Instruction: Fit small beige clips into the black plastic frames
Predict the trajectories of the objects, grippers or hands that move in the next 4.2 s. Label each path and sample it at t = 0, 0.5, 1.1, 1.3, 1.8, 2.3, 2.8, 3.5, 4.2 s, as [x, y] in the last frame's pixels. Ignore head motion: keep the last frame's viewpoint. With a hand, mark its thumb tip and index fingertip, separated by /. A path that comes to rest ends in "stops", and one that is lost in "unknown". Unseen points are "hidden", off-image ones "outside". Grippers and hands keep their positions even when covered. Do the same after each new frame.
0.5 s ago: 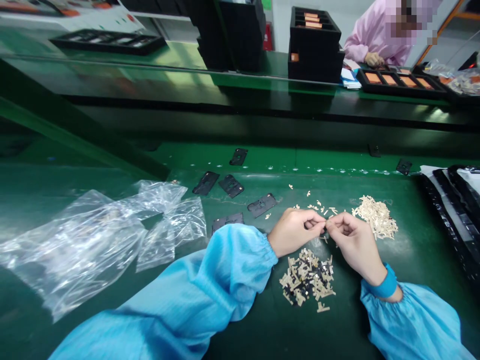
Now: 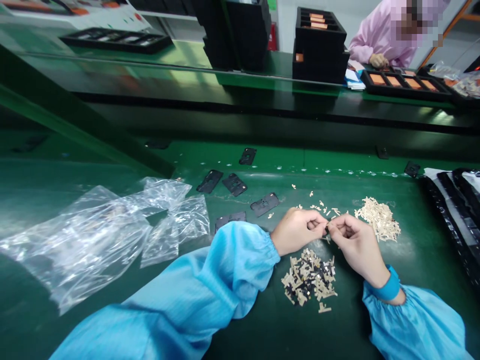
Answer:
black plastic frame: [247, 156] [247, 156] [247, 156] [247, 156] [247, 156] [247, 156] [247, 156] [289, 182] [323, 203]
small beige and black clip: [328, 226] [332, 219] [329, 222] [330, 220] [329, 221] [339, 214] [326, 240] [335, 225] [333, 223]
left hand: [322, 228]/[326, 233] [317, 217]/[324, 219] [325, 222]/[325, 225] [327, 218]/[324, 221] [328, 222]/[326, 224] [327, 226]/[322, 219] [326, 251]/[319, 231] [296, 167]/[287, 160] [320, 202]/[310, 201]
right hand: [328, 228]/[328, 235] [333, 223]/[336, 228] [332, 224]/[331, 229] [336, 224]/[334, 223] [332, 227]/[328, 227] [341, 214]/[344, 227] [326, 245]/[332, 251] [335, 221]/[337, 229] [334, 220]/[336, 226]

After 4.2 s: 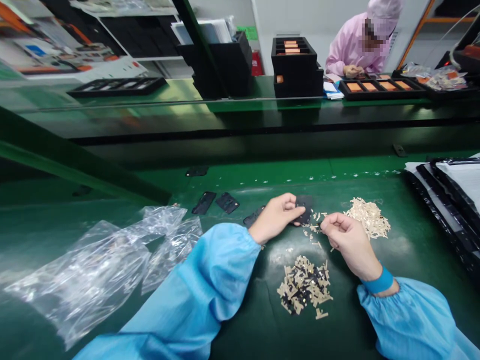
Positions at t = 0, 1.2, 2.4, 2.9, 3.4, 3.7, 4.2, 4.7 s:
black plastic frame: [302, 209] [285, 220] [284, 220] [285, 220] [285, 220] [287, 222] [290, 219] [294, 219]
small beige and black clip: [319, 227] [313, 236] [314, 233] [314, 234] [314, 233] [313, 234] [311, 237] [316, 231]
left hand: [307, 208]/[299, 209] [309, 220]/[296, 221] [309, 217]/[295, 220] stops
right hand: [319, 224]/[324, 229] [317, 236]/[319, 238] [316, 234]/[320, 235] [314, 233]/[320, 236] [313, 230]/[321, 236] [310, 230]/[321, 237] [309, 234]/[319, 237] [314, 228]/[321, 237]

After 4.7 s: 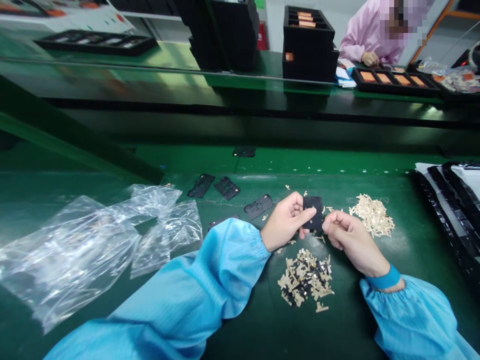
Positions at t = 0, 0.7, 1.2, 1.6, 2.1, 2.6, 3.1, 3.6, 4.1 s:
left hand: [319, 210]/[303, 212] [320, 212]/[307, 215] [317, 208]/[310, 201] [317, 210]/[307, 204] [318, 209]/[308, 203] [317, 209]/[308, 203] [316, 210]/[308, 204] [314, 206]/[305, 202] [318, 211]/[304, 207]
right hand: [321, 223]/[326, 232] [323, 224]/[330, 233] [337, 211]/[339, 217] [334, 219]/[333, 220] [333, 222]/[331, 227] [332, 223]/[331, 229] [332, 223]/[331, 228] [328, 226]/[326, 231] [322, 230]/[327, 201]

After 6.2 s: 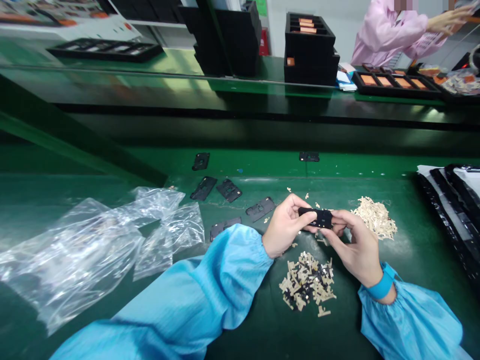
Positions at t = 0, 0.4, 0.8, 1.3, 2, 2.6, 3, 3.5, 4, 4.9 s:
black plastic frame: [316, 218] [318, 225] [356, 171] [371, 164] stops
small beige and black clip: hidden hidden hidden [309, 263] [325, 226] [330, 221] [325, 224] [324, 225] [323, 229] [327, 221]
left hand: [320, 213]/[304, 210] [328, 223]/[316, 215] [308, 197]/[309, 198] [309, 197]/[311, 200] [328, 227]/[320, 228] [327, 244]/[323, 248] [325, 226]/[320, 227] [322, 222]/[321, 223] [321, 227]/[321, 232] [313, 217]/[323, 219]
right hand: [326, 231]/[331, 215] [328, 225]/[330, 216] [334, 218]/[331, 214] [315, 264]/[314, 272] [327, 220]/[329, 229] [333, 217]/[335, 225] [328, 220]/[331, 227] [325, 225]/[327, 231] [322, 229]/[326, 235] [327, 223]/[330, 229]

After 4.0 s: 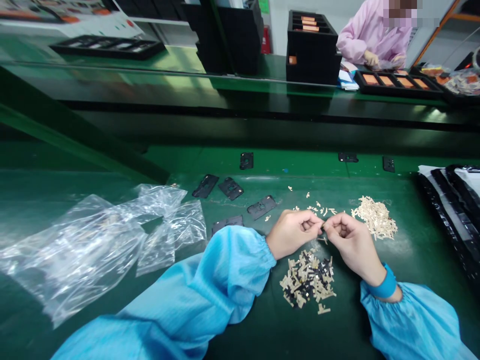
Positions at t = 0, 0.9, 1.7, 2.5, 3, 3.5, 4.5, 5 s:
black plastic frame: [247, 161] [247, 161] [247, 161] [247, 161] [247, 161] [247, 161] [294, 195] [318, 213]
small beige and black clip: [323, 228] [327, 220] [323, 221] [332, 212] [323, 233] [332, 222] [336, 219] [329, 226]
left hand: [321, 226]/[321, 231] [313, 216]/[324, 218] [319, 220]/[318, 225] [326, 241]/[327, 214] [327, 248]/[326, 223] [316, 218]/[324, 217] [284, 164]/[284, 159] [321, 204]/[309, 206]
right hand: [323, 228]/[326, 234] [327, 222]/[331, 228] [327, 227]/[324, 226] [332, 219]/[334, 218] [324, 244]/[330, 249] [332, 222]/[336, 229] [336, 216]/[337, 221] [330, 222]/[334, 225]

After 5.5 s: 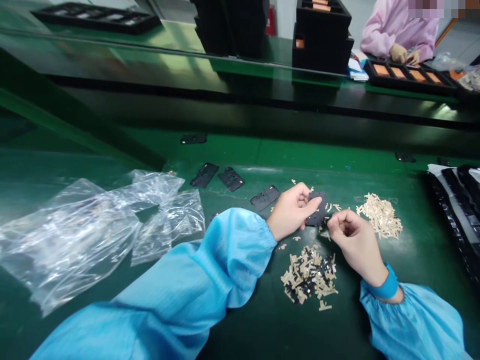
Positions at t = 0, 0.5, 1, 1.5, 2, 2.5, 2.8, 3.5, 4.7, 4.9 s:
black plastic frame: [316, 209] [313, 209] [312, 208] [311, 208] [311, 209] [311, 208] [310, 208] [313, 209] [325, 208] [326, 208]

